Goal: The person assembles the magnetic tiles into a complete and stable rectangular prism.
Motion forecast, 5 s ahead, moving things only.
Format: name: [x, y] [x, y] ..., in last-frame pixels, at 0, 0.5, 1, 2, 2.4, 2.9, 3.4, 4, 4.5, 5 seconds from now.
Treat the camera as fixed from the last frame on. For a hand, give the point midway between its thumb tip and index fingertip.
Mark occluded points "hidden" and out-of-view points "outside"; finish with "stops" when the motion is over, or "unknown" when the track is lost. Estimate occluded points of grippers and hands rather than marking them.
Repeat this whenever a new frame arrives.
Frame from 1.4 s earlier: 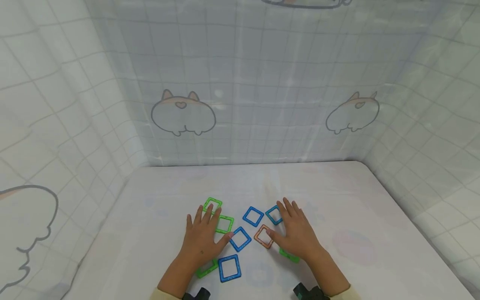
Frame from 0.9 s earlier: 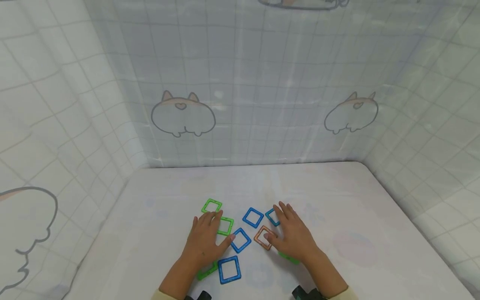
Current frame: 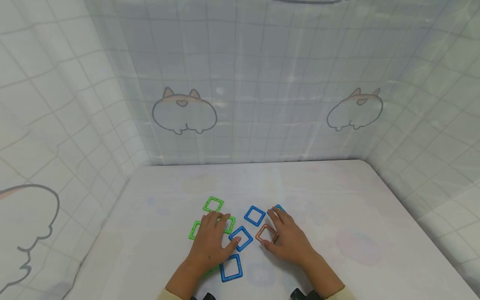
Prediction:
left hand: [228, 228] [231, 230] [235, 235] [240, 241] stops
right hand: [258, 227] [258, 228] [258, 231] [256, 236] [255, 239] stops

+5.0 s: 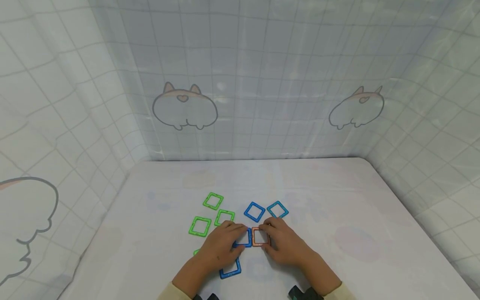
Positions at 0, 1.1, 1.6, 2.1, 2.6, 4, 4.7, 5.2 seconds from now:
green square magnetic tile: hidden hidden [207, 261] [207, 261] [207, 261] [211, 256] [214, 246] [218, 241]
left hand: [242, 239] [237, 240] [224, 247] [215, 251] [212, 258] [210, 260] [212, 245] [215, 241]

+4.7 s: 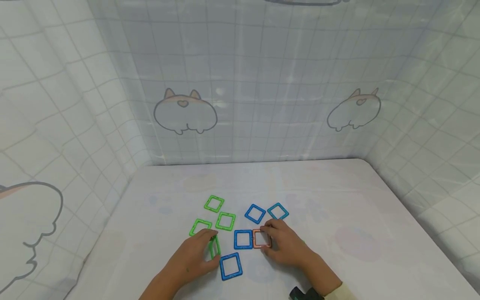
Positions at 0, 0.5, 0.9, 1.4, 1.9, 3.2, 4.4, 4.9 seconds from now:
green square magnetic tile: [215, 247] [218, 243] [222, 239] [226, 237] [230, 236] [233, 233] stops
left hand: [213, 247] [216, 243] [220, 240] [225, 237] [227, 236] [229, 232] stops
right hand: [254, 241] [253, 241] [253, 241] [253, 241] [253, 241] [253, 240] [236, 257] [230, 267]

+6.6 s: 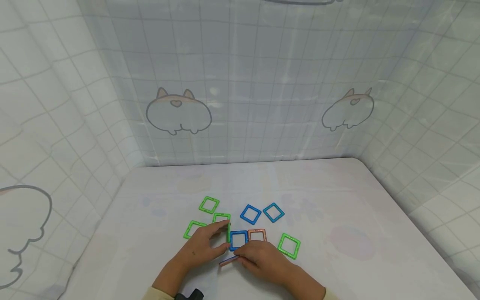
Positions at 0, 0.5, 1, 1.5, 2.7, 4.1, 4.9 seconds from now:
blue and orange two-sided square magnetic tile: [229, 262] [236, 254] [240, 249] stops
right hand: [229, 260] [236, 255] [241, 251] stops

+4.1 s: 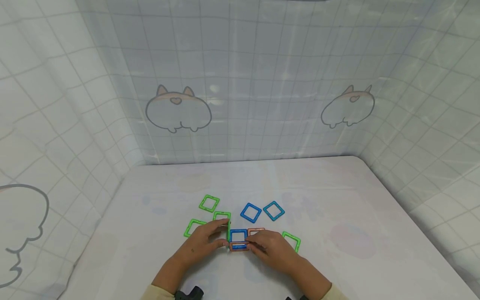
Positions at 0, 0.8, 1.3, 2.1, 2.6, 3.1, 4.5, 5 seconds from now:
right hand: [239, 247] [239, 246] [239, 246] [239, 246] [239, 247] [238, 248] [237, 249] [252, 248]

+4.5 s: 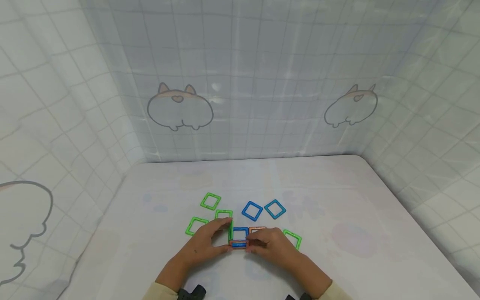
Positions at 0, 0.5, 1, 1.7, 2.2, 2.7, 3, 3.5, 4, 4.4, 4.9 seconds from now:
green square magnetic tile: [292, 241] [292, 241] [292, 241] [289, 241] [292, 240] [297, 231] [297, 231] [298, 230] [291, 237] [290, 236] [285, 241]
right hand: [238, 248] [254, 246] [266, 247] [278, 244] [281, 242] [288, 231] [288, 231] [292, 232] [287, 239] [288, 238] [284, 243]

